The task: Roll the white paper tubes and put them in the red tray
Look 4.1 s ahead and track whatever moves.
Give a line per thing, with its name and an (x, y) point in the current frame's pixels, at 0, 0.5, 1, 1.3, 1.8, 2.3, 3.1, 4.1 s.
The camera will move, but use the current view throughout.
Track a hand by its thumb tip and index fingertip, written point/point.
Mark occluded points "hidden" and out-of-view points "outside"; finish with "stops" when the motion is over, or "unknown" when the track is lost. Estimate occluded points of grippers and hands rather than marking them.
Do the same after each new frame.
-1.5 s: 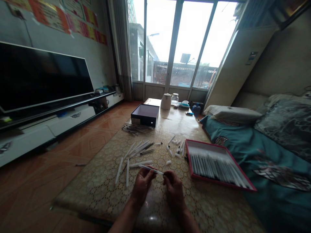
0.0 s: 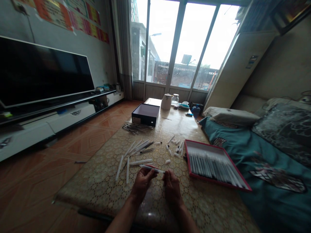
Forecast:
white pen tube: (153, 169) (152, 168) (152, 168) (151, 168) (151, 168) (152, 169) (160, 166) (179, 163)
left hand: (155, 170)/(154, 168) (154, 169)/(153, 167) (154, 169)/(153, 167) (153, 169)/(153, 167) (153, 168)/(152, 167) (154, 169)/(153, 168) (158, 172)/(157, 166) (166, 160)/(166, 160)
right hand: (167, 172)/(164, 179) (167, 172)/(163, 177) (165, 172)/(163, 174) (167, 171)/(164, 177) (165, 173)/(163, 172) (165, 175)/(162, 174) (165, 173)/(162, 169) (180, 170)/(178, 169)

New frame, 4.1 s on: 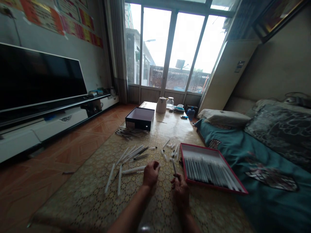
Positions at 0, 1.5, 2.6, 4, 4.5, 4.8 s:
white pen tube: (174, 169) (154, 179) (172, 171) hidden hidden hidden
white pen tube: (178, 153) (178, 153) (178, 153) (178, 153) (176, 149) (167, 158)
small white pen cap: (158, 166) (146, 175) (167, 165) hidden hidden hidden
left hand: (161, 166)/(161, 166) (150, 176)/(149, 176) (147, 175)/(147, 167) (145, 176)/(146, 175) stops
right hand: (176, 177)/(173, 175) (163, 184)/(162, 187) (179, 177)/(176, 178) (175, 162)/(171, 157) (176, 155)/(173, 154) (172, 164)/(168, 161)

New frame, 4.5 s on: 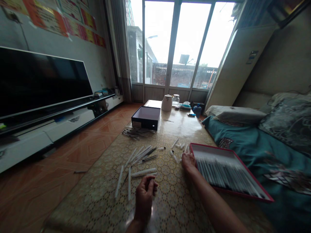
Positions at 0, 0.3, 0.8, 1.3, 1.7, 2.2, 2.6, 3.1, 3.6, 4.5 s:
white pen tube: (187, 150) (178, 159) (180, 168) (173, 184) (172, 192) (172, 193) (172, 190) (131, 172) (131, 175) (148, 178)
thin pen refill: hidden hidden hidden hidden hidden (150, 159) (150, 159) (150, 159) (148, 159) (181, 180)
left hand: (156, 179)/(156, 179) (156, 180)/(156, 179) (159, 182)/(159, 181) (162, 188)/(166, 176) (170, 194)/(172, 190) (170, 196)/(174, 193) (167, 191)/(170, 192) (137, 176)/(139, 176) (138, 177)/(137, 175) (151, 178)/(150, 176)
right hand: (186, 156)/(183, 155) (183, 166)/(178, 162) (187, 174)/(184, 174) (184, 186)/(180, 187) (177, 192)/(173, 187) (178, 197)/(171, 191) (179, 193)/(175, 181) (179, 188)/(175, 188) (155, 160)/(152, 159) (177, 179)/(175, 179)

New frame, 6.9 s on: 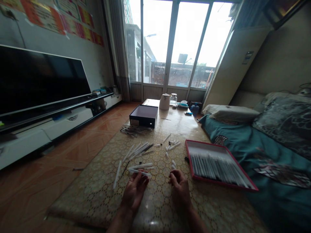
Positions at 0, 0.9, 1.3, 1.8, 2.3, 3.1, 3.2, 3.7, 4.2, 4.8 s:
white pen tube: (140, 172) (152, 173) stops
left hand: (142, 174)/(142, 172) (154, 173)/(153, 171) (154, 174)/(153, 172) (155, 175)/(154, 172) stops
right hand: (171, 174)/(169, 175) (165, 178)/(164, 175) (166, 178)/(165, 175) (165, 178)/(164, 178) (165, 178)/(163, 180) (167, 177)/(164, 183) (168, 177)/(165, 185) (167, 177)/(164, 181) (167, 177)/(165, 183) (167, 177)/(165, 185)

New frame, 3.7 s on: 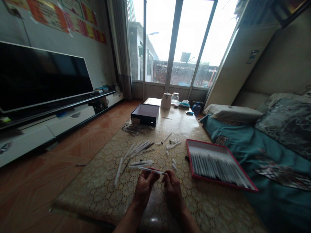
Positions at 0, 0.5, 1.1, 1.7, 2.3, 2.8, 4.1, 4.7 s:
white pen tube: (153, 171) (153, 171) (153, 171) (152, 172) (179, 164) (174, 166) (161, 181) (165, 180)
small white pen cap: (168, 153) (168, 153) (168, 153) (168, 153) (168, 150) (159, 161) (154, 180) (158, 177)
left hand: (154, 172)/(154, 170) (155, 172)/(155, 170) (156, 173)/(155, 171) (160, 175)/(160, 172) (167, 155)/(172, 151) (159, 162)/(159, 162) (153, 181)/(154, 187) (156, 181)/(160, 174)
right hand: (167, 175)/(164, 179) (167, 174)/(164, 180) (167, 174)/(164, 182) (162, 177)/(158, 172) (181, 173)/(180, 171) (179, 175)/(176, 171) (168, 182)/(168, 185) (174, 182)/(173, 186)

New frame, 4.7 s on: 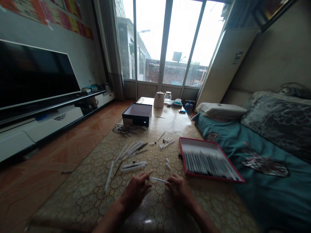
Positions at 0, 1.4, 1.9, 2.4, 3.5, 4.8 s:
white pen tube: (159, 181) (183, 159) hidden hidden hidden hidden
white pen tube: (168, 144) (168, 144) (166, 145) (165, 150) (116, 174) (106, 159)
left hand: (150, 183)/(153, 175) (137, 170)/(138, 168) (134, 168)/(134, 167) (134, 169)/(135, 168) (120, 172)/(121, 174) (110, 158)/(111, 160)
right hand: (168, 182)/(168, 186) (176, 161)/(174, 160) (171, 145)/(168, 144) (171, 149)/(168, 149) (157, 169)/(154, 169) (141, 151)/(139, 147)

